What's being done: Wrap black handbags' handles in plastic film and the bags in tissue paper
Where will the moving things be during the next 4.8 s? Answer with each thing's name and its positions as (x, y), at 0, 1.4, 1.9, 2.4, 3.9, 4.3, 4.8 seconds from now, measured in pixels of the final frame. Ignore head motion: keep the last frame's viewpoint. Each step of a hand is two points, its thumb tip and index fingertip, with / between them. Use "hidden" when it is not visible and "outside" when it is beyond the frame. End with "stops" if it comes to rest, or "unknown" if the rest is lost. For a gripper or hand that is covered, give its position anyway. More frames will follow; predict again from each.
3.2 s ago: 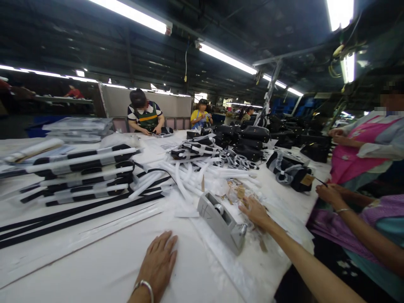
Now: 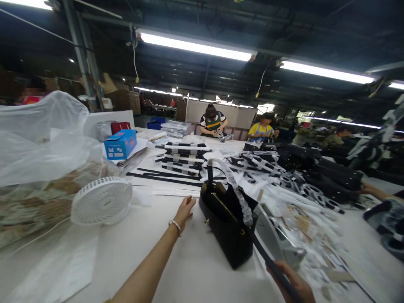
black handbag with wrapped handle: (227, 226) (205, 232) (199, 233) (197, 240) (189, 240) (191, 242) (188, 248)
clear plastic film sleeve: hidden hidden hidden hidden (324, 291) outside outside
left hand: (194, 197)/(192, 195) (179, 258)/(179, 246) (175, 252)/(170, 260) (194, 283)/(195, 280) (179, 286)/(180, 281) outside outside
right hand: (266, 268)/(264, 264) (233, 236)/(235, 212) (221, 223)/(222, 205) unknown

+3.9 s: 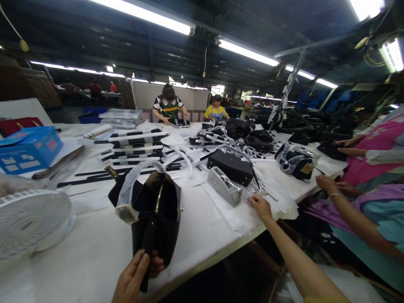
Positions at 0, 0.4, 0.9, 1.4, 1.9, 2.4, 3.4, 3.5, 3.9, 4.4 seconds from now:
black handbag with wrapped handle: (155, 219) (155, 219) (151, 224) (136, 218) (109, 219) (147, 222) (157, 226) (158, 223) (159, 220) (156, 223)
clear plastic film sleeve: (252, 206) (224, 244) outside outside outside outside (139, 237) (143, 238) (133, 234) (123, 249)
left hand: (149, 255)/(152, 253) outside/(173, 276) outside/(165, 281) outside outside (98, 284)/(102, 288) (154, 203)/(154, 202) (156, 202)/(160, 200) (139, 201)/(147, 201) (123, 225)/(132, 220)
right hand: (250, 198)/(251, 201) (226, 252)/(232, 258) (150, 294)/(162, 302) (116, 294)/(123, 278) (72, 273)/(75, 262) (158, 232)/(160, 231) (183, 204)/(182, 201) (173, 185)/(178, 174) (175, 186)/(175, 183) (185, 197)/(187, 194)

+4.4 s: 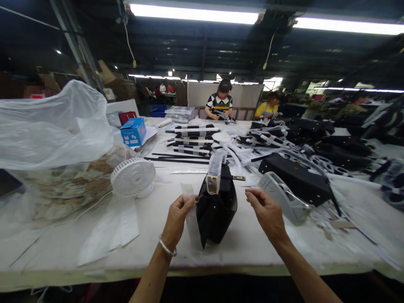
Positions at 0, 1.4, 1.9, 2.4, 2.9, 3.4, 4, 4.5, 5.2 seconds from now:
black handbag with wrapped handle: (217, 207) (215, 204) (214, 203) (213, 204) (212, 206) (212, 206) (212, 204) (214, 200) (216, 196)
clear plastic film sleeve: (192, 217) (180, 267) (171, 272) (167, 286) (166, 289) (171, 284) (172, 282) (189, 254) (199, 238)
left hand: (193, 199)/(196, 197) (187, 252)/(181, 266) (177, 251)/(174, 267) (174, 258)/(172, 269) (166, 274)/(169, 290) (168, 273)/(170, 286) (173, 267)/(175, 272) (194, 230)/(193, 240) (207, 211)/(203, 220)
right hand: (247, 192)/(246, 191) (206, 248)/(207, 244) (193, 240)/(195, 247) (193, 240)/(196, 242) (194, 240)/(198, 243) (193, 241)/(197, 244) (193, 242)/(197, 248) (210, 227)/(201, 232) (208, 213)/(207, 220)

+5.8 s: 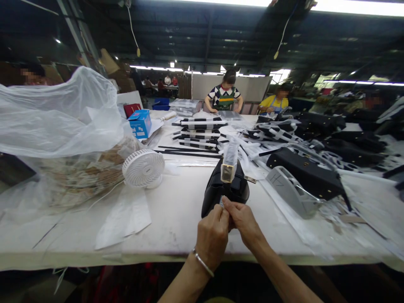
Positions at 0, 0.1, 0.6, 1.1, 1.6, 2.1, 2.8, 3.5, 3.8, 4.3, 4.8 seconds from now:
clear plastic film sleeve: (221, 206) (222, 204) (218, 222) (219, 227) (222, 209) (222, 206) (222, 205) (222, 205) (222, 205) (220, 210) (219, 213)
small piece of clear tape: hidden hidden hidden hidden hidden hidden hidden (315, 203) (307, 217) (223, 204) (223, 208)
left hand: (224, 214)/(229, 211) (227, 217)/(231, 218) (207, 237)/(209, 236) (210, 245)/(210, 256) (228, 206)/(224, 217) (228, 205)/(222, 215) (229, 205)/(223, 214) (229, 206)/(224, 212) (228, 207)/(225, 212) (223, 209)/(224, 216) (221, 208)/(223, 219)
right hand: (221, 199)/(225, 214) (220, 200)/(227, 214) (224, 197)/(224, 209) (225, 198)/(226, 211) (228, 198)/(232, 214) (300, 199)/(295, 196) (314, 195)/(310, 199) (317, 200)/(318, 204) (301, 214)/(306, 221) (222, 201)/(229, 210) (224, 208)/(226, 211)

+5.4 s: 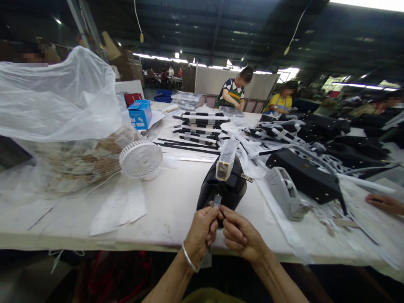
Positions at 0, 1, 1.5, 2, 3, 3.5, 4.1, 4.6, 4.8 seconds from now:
black handbag with wrapped handle: (222, 187) (222, 187) (223, 192) (224, 195) (230, 191) (220, 179) (216, 185) stops
left hand: (218, 205)/(220, 218) (214, 211)/(216, 221) (206, 244)/(208, 252) (234, 265)/(234, 241) (212, 176)/(208, 168) (208, 188)/(201, 182) (215, 207)/(205, 211) (215, 204)/(210, 206) (215, 205)/(210, 206)
right hand: (224, 214)/(217, 213) (217, 208)/(216, 220) (251, 162)/(249, 144) (234, 157)/(235, 156) (241, 199)/(247, 198) (211, 204)/(217, 203) (308, 196)/(305, 194) (301, 195)/(300, 198) (307, 196)/(302, 199)

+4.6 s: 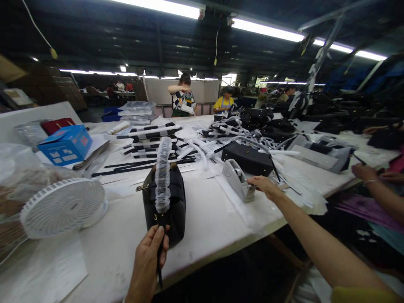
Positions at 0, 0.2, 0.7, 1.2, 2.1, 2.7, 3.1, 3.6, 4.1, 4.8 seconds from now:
black handbag with wrapped handle: (164, 202) (165, 203) (166, 203) (167, 202) (162, 208) (159, 213) (153, 217) (153, 216) (156, 213) (155, 213)
clear plastic film sleeve: hidden hidden hidden (255, 191) (188, 278) (138, 300) outside outside outside outside
left hand: (165, 226)/(166, 228) (166, 227)/(167, 228) (166, 230)/(165, 227) (169, 228)/(166, 227) (201, 290)/(199, 274) (141, 296)/outside (143, 299)/(145, 301) (144, 300)/outside (150, 293)/outside (146, 293)/outside
right hand: (248, 180)/(249, 183) (252, 179)/(251, 182) (258, 188)/(259, 182) (253, 184)/(251, 185) (193, 278)/(189, 286) (157, 269)/(169, 271) (147, 284)/(149, 269) (154, 269)/(158, 266) (149, 280)/(158, 267) (154, 264)/(164, 259)

